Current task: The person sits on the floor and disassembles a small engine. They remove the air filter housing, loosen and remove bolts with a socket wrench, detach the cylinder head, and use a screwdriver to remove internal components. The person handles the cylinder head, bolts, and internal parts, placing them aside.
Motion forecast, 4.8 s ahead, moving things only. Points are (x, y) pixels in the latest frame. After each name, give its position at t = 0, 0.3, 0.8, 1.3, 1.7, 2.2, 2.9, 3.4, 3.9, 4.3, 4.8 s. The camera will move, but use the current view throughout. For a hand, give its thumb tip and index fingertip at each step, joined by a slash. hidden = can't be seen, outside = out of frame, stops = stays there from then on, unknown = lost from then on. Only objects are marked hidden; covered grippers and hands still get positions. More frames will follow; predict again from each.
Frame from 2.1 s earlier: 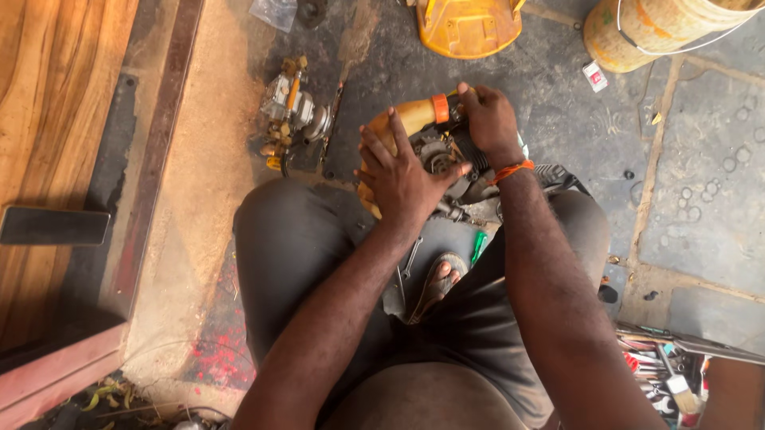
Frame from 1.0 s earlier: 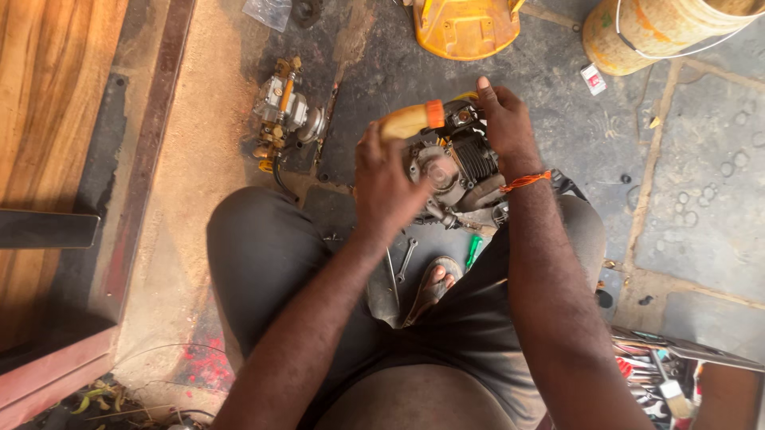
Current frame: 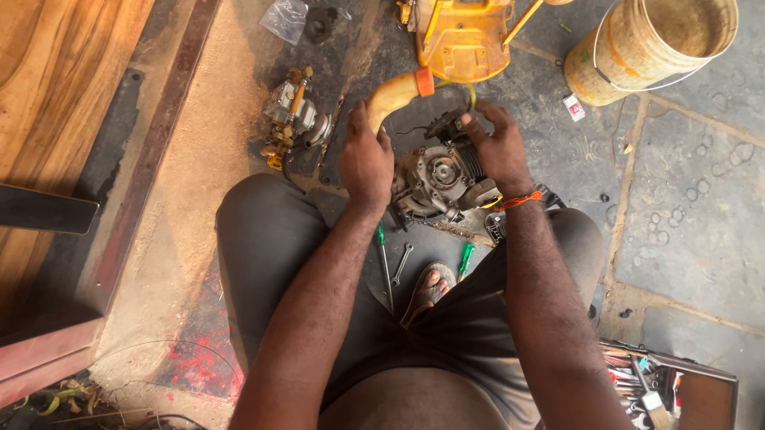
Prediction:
small metal engine: (445, 173) (472, 150) (472, 150) (472, 150) (456, 152) (446, 151) (458, 134) (440, 169) (440, 172) (433, 169) (428, 167)
yellowish fuel tank with orange cap: (381, 107) (352, 93) outside (151, 211) (165, 263) (167, 262) stops
left hand: (384, 131)/(356, 103) (339, 89)/(333, 81) (173, 14)/(156, 7) (133, 204)/(134, 217) (196, 250)/(203, 256) (179, 133)/(150, 100) (446, 165)/(434, 91) (420, 167)/(413, 137) (423, 175)/(399, 119) (416, 174)/(398, 132) (412, 167)/(395, 134)
right hand: (463, 119)/(472, 105) (514, 104)/(518, 102) (550, 82)/(547, 85) (568, 89)/(579, 94) (528, 138)/(503, 157) (532, 137)/(490, 156) (562, 97)/(504, 131) (520, 104)/(496, 154) (506, 116)/(491, 152) (567, 120)/(563, 135) (493, 114)/(476, 129)

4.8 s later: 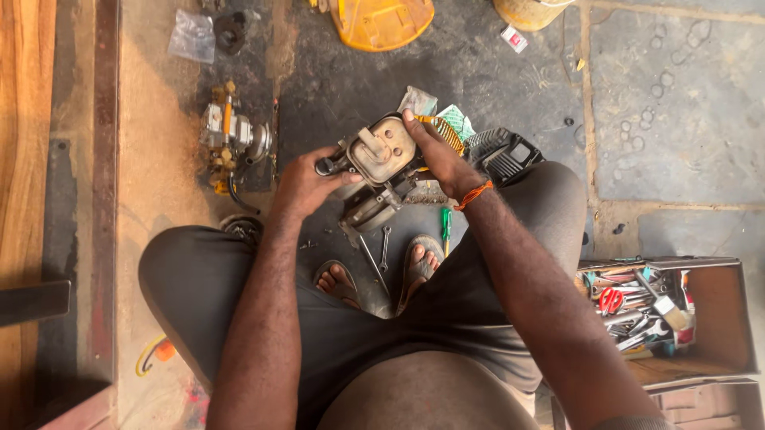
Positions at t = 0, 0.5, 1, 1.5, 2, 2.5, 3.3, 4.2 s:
small metal engine: (379, 171) (403, 155) (401, 168) (397, 169) (355, 169) (351, 156) (351, 163) (340, 163)
left hand: (360, 181)/(338, 153) (395, 155)/(360, 152) (398, 186)/(352, 168) (389, 198)/(347, 171) (358, 206)/(335, 168) (356, 194)/(328, 156) (344, 196)/(332, 167) (350, 196)/(328, 167)
right hand: (413, 114)/(411, 124) (438, 85)/(407, 107) (416, 103)/(398, 128) (440, 95)/(445, 98) (527, 246)/(533, 223) (501, 304)/(503, 303) (493, 234)/(495, 229) (436, 305)/(435, 302)

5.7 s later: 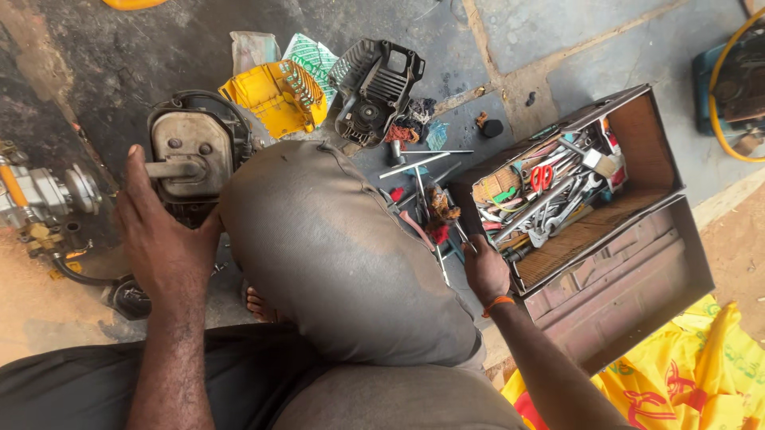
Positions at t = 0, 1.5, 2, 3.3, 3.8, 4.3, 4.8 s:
small metal engine: (195, 158) (234, 137) (235, 131) (239, 131) (238, 121) stops
steel T-handle wrench: (463, 234) (382, 45) (246, 142) (156, 220) (270, 129) (237, 69) (99, 187)
left hand: (243, 197)/(136, 156) (286, 155)/(171, 102) (286, 146)/(174, 107) (281, 150)/(180, 99) (284, 142)/(175, 91) stops
right hand: (465, 247)/(472, 242) outside/(477, 36) (312, 69)/(340, 115) (194, 196)/(126, 183) outside/(307, 68) outside/(295, 6) (128, 109)/(126, 123)

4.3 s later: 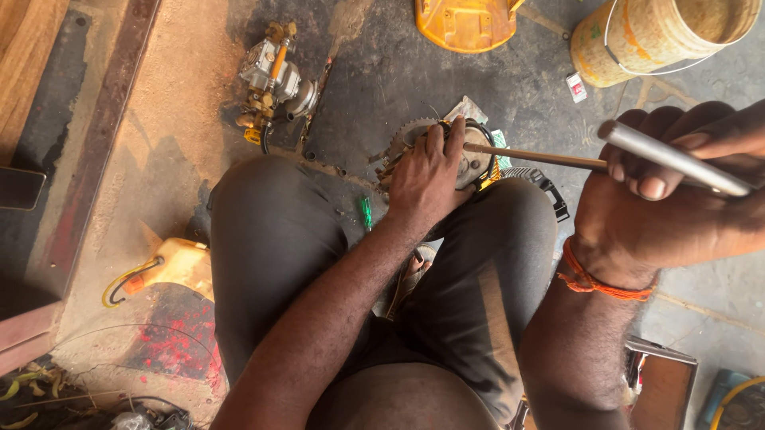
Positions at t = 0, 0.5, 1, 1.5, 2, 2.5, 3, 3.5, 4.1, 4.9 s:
small metal engine: (461, 161) (464, 160) (465, 161) (467, 158) (466, 155) (463, 162) (458, 156) (443, 162) (461, 202) (449, 199)
steel T-handle wrench: (574, 161) (543, 177) (559, 178) (576, 187) (634, 183) (747, 203) (580, 315) hidden hidden hidden
left hand: (470, 192)/(453, 115) (473, 191)/(455, 114) (472, 191)/(454, 113) (472, 188)/(462, 110) (470, 187)/(462, 107) (466, 181)/(457, 102) (467, 180)/(445, 100) (462, 178)/(430, 110) (465, 243)/(444, 154) (445, 156)/(426, 125)
right hand: outside/(669, 176) (691, 193)/(610, 172) (705, 182)/(711, 173) (619, 170)/(617, 87) (728, 166)/(748, 121) outside (585, 268)/(547, 281) (588, 271)/(561, 274) (645, 195)/(618, 179) (523, 174)/(493, 160)

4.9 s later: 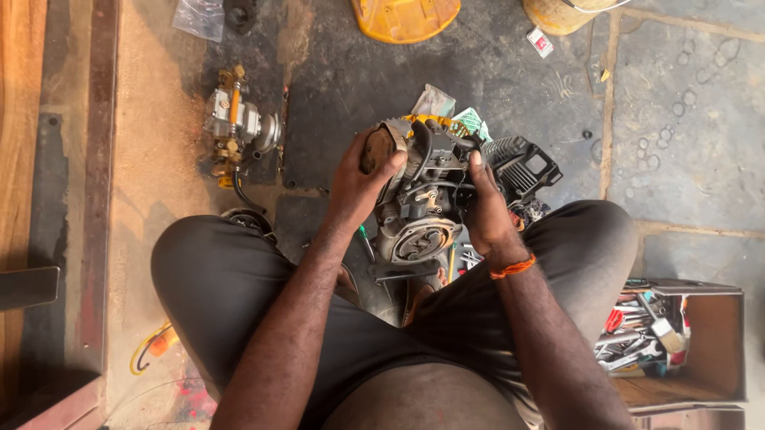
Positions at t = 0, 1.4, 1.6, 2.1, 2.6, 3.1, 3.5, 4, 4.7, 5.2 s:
small metal engine: (418, 197) (421, 187) (420, 191) (415, 183) (433, 164) (430, 153) (421, 161) (404, 202) (401, 220) (393, 167)
left hand: (398, 159)/(380, 132) (360, 133)/(370, 149) (383, 122)/(391, 133) (372, 147)/(386, 156) (378, 151)/(400, 176) (378, 155)/(392, 168) (366, 172)/(390, 186) (337, 171)/(349, 196) (349, 164)/(327, 132) (374, 206)/(360, 168)
right hand: (480, 156)/(454, 148) (473, 179)/(459, 141) (453, 178)/(447, 145) (436, 164)/(450, 136) (464, 134)/(467, 105) (470, 110)/(468, 94) (468, 114)/(445, 107) (429, 157)/(435, 137) (561, 249)/(562, 230) (505, 303)/(506, 304)

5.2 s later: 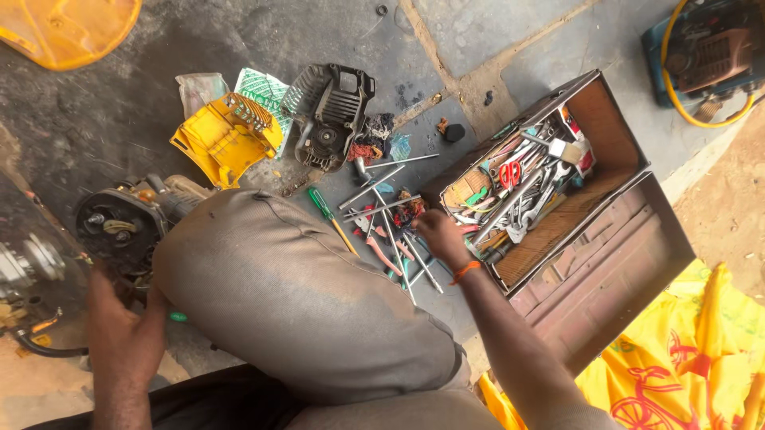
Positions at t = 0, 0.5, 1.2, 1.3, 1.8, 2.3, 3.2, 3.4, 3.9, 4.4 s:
small metal engine: (137, 233) (142, 240) (161, 250) (165, 254) (168, 258) (157, 276) (194, 224) (198, 223) (204, 216) (195, 224)
steel T-handle socket wrench: (393, 239) (387, 211) (388, 64) (344, 53) outside outside outside outside outside outside
left hand: (167, 275)/(127, 245) (163, 271)/(100, 249) (137, 215)/(51, 176) (141, 217)/(78, 182) (129, 201)/(139, 169) (127, 225)/(112, 194) (229, 190)/(95, 154) (227, 189)/(94, 160) (224, 182)/(108, 156) (214, 186)/(95, 162)
right hand: (414, 222)/(418, 220) (384, 232)/(395, 228) outside/(355, 58) outside/(326, 37) unknown

